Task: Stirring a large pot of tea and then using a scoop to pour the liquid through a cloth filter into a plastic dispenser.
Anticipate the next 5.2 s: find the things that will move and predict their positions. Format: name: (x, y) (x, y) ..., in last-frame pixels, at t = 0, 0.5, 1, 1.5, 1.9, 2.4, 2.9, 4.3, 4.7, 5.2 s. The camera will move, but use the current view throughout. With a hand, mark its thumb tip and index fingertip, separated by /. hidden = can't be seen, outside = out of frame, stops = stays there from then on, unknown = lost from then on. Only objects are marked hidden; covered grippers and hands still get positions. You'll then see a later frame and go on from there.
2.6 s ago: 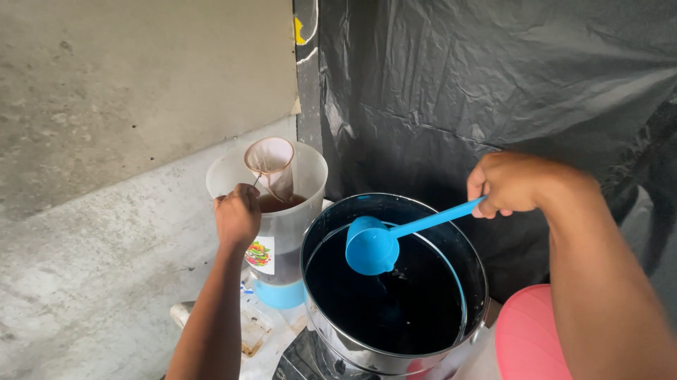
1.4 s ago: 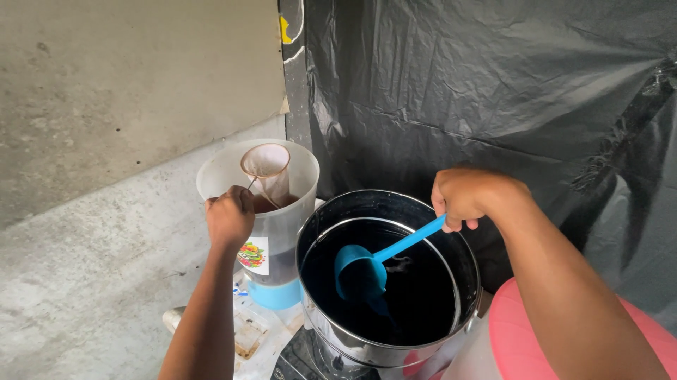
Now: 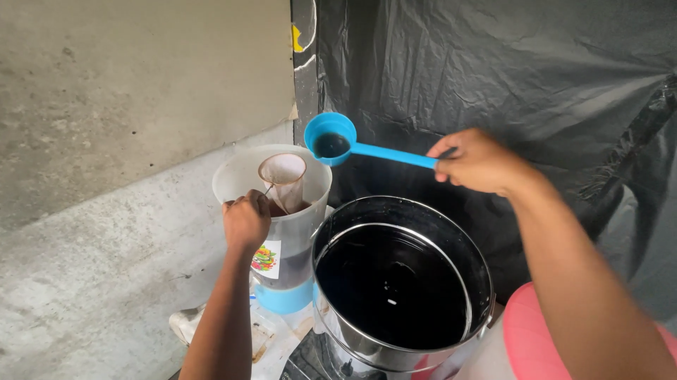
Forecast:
blue long-handled plastic scoop: (352, 147) (315, 143) (300, 139) (369, 164) (383, 217) (359, 158) (343, 139) (330, 171) (323, 168) (292, 195)
cloth filter with wire handle: (284, 177) (285, 182) (284, 183) (273, 173) (276, 175) (269, 171) (273, 172) (270, 162) (254, 142) (252, 132)
left hand: (260, 200)/(262, 206) (261, 200)/(263, 207) (260, 201)/(260, 207) (257, 200)/(255, 205) (252, 202)/(258, 206) (252, 201)/(256, 204) (254, 199)/(257, 203) (249, 189)/(256, 193) (228, 162)/(236, 166) (228, 155)/(238, 158)
right hand: (437, 167)/(430, 160) (378, 173)/(370, 167) (378, 185)/(365, 164) (440, 172)/(444, 175) (472, 205)/(486, 200) (448, 175)/(449, 166) (421, 171)/(421, 164) (399, 191)/(398, 184) (390, 195)/(385, 204) (360, 219)/(354, 228)

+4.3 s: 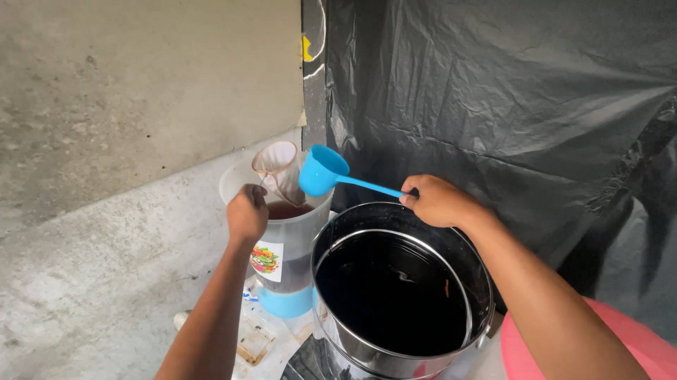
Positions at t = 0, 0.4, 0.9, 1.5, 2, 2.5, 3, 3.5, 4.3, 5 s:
blue long-handled plastic scoop: (335, 176) (329, 173) (297, 199) (294, 199) (300, 190) (307, 186) (315, 174) (319, 167) (303, 181) (285, 197)
cloth filter with wire handle: (278, 167) (263, 146) (260, 137) (262, 135) (263, 135) (265, 137) (263, 140) (258, 151) (247, 142) (262, 134)
left hand: (256, 192)/(263, 196) (237, 165)/(245, 170) (237, 158)/(247, 162) (238, 157)/(250, 161) (238, 161)/(252, 164) (242, 167)/(255, 170) (240, 172)/(253, 175) (232, 176)/(246, 178) (234, 159)/(244, 160) (240, 153)/(246, 151)
right hand: (403, 198)/(402, 191) (394, 201)/(390, 210) (363, 224)/(358, 233) (351, 229)/(345, 239) (349, 222)/(342, 233) (349, 221)/(340, 232) (353, 215)/(344, 225) (364, 207)/(363, 207) (365, 214)/(364, 227) (354, 222)/(349, 212)

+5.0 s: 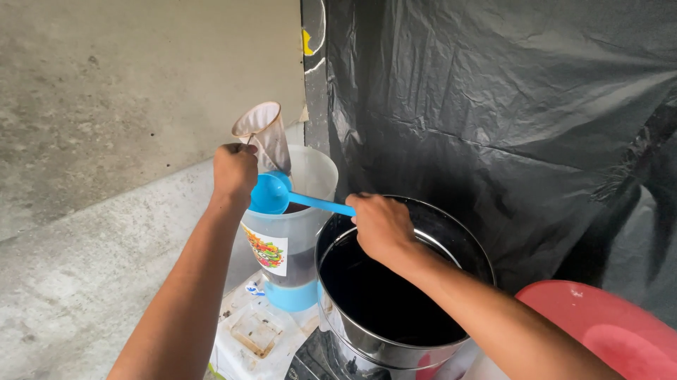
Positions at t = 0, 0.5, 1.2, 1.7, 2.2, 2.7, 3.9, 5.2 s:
blue long-handled plastic scoop: (288, 195) (290, 194) (301, 191) (309, 190) (314, 188) (308, 174) (311, 167) (312, 166)
cloth filter with wire handle: (263, 132) (278, 134) (269, 138) (269, 147) (272, 159) (274, 155) (273, 156) (273, 161)
left hand: (242, 152)/(248, 149) (255, 153)/(263, 153) (239, 162)/(249, 163) (236, 168)/(246, 171) (241, 180)/(249, 186) (244, 181)/(254, 186) (245, 184)/(256, 188) (248, 190)/(257, 194)
right hand: (357, 218)/(352, 208) (365, 210)/(351, 204) (373, 206)/(361, 200) (374, 202)/(366, 197) (373, 200)/(368, 198) (374, 195)/(369, 192) (375, 184)/(371, 183) (373, 179)/(363, 173)

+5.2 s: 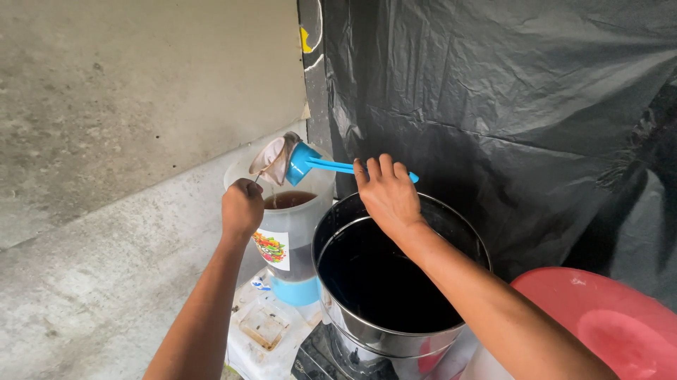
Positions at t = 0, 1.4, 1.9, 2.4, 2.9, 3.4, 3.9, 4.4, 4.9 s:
blue long-handled plastic scoop: (310, 161) (319, 166) (322, 165) (314, 184) (299, 194) (316, 169) (319, 167) (317, 172) (316, 173)
cloth filter with wire handle: (274, 158) (255, 152) (243, 152) (247, 147) (267, 140) (267, 148) (269, 164) (278, 172) (279, 177)
left hand: (250, 187)/(260, 191) (227, 182)/(238, 185) (219, 179)/(229, 183) (223, 171)/(234, 175) (242, 163)/(255, 165) (236, 180)/(248, 185) (240, 198)/(251, 203) (252, 202)/(261, 205) (258, 206)/(263, 207)
right hand: (371, 172)/(360, 166) (374, 173)/(363, 160) (372, 170)/(362, 157) (368, 178)/(361, 171) (355, 198)/(346, 187) (370, 181)/(365, 175) (373, 179)/(363, 169) (363, 181)/(352, 168) (355, 182)/(344, 168)

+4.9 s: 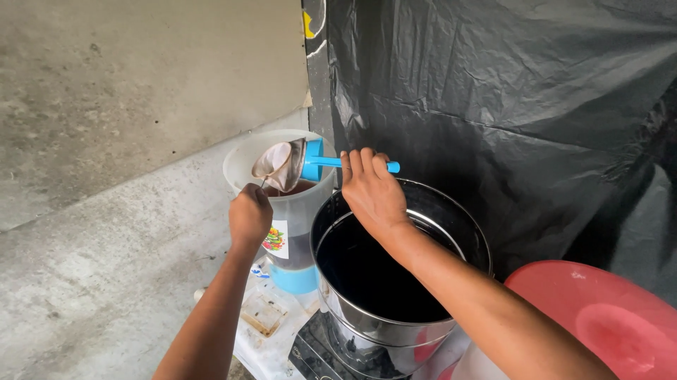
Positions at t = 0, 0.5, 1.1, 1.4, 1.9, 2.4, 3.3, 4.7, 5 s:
blue long-handled plastic scoop: (317, 160) (319, 163) (319, 165) (317, 161) (309, 156) (325, 150) (314, 150) (289, 138) (265, 115)
cloth filter with wire handle: (279, 165) (281, 165) (281, 168) (279, 164) (253, 136) (234, 129) (223, 133) (213, 134) (198, 113)
left hand: (257, 193)/(263, 195) (264, 201)/(264, 201) (264, 211)/(264, 204) (261, 205)/(260, 202) (231, 181)/(231, 179) (217, 175)/(218, 173) (203, 176)/(210, 177) (193, 182)/(208, 180) (177, 169)/(195, 169)
right hand: (357, 171)/(346, 156) (353, 173)/(342, 156) (351, 171)/(343, 156) (355, 165)/(347, 152) (365, 161)/(356, 147) (374, 154)/(367, 143) (378, 179)/(369, 169) (353, 175)/(357, 182) (342, 165)/(342, 183)

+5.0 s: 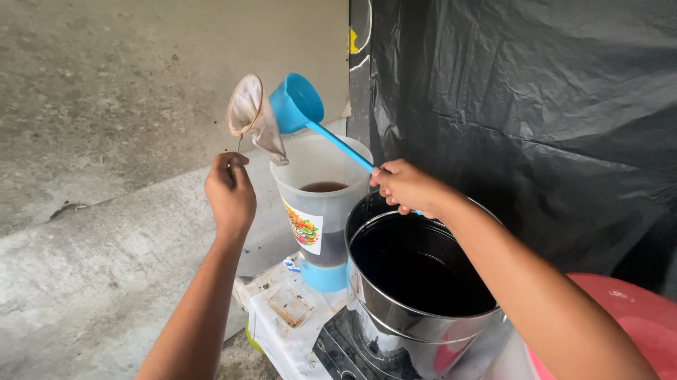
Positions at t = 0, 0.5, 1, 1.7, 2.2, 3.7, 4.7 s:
blue long-handled plastic scoop: (308, 121) (334, 153) (350, 168) (336, 183) (315, 184) (324, 187) (324, 187)
cloth filter with wire handle: (253, 116) (254, 125) (291, 124) (288, 135) (283, 137) (263, 260) (294, 300)
left hand: (231, 163)/(246, 164) (230, 167)/(244, 168) (269, 161)/(279, 163) (266, 170)/(275, 169) (257, 172)/(268, 171) (259, 307)/(263, 305) (286, 338)/(291, 335)
right hand: (375, 169)/(374, 186) (384, 186)/(390, 186) (406, 183)/(403, 172) (389, 187)/(389, 184) (386, 179)/(384, 179) (264, 305)/(270, 304) (288, 338)/(290, 340)

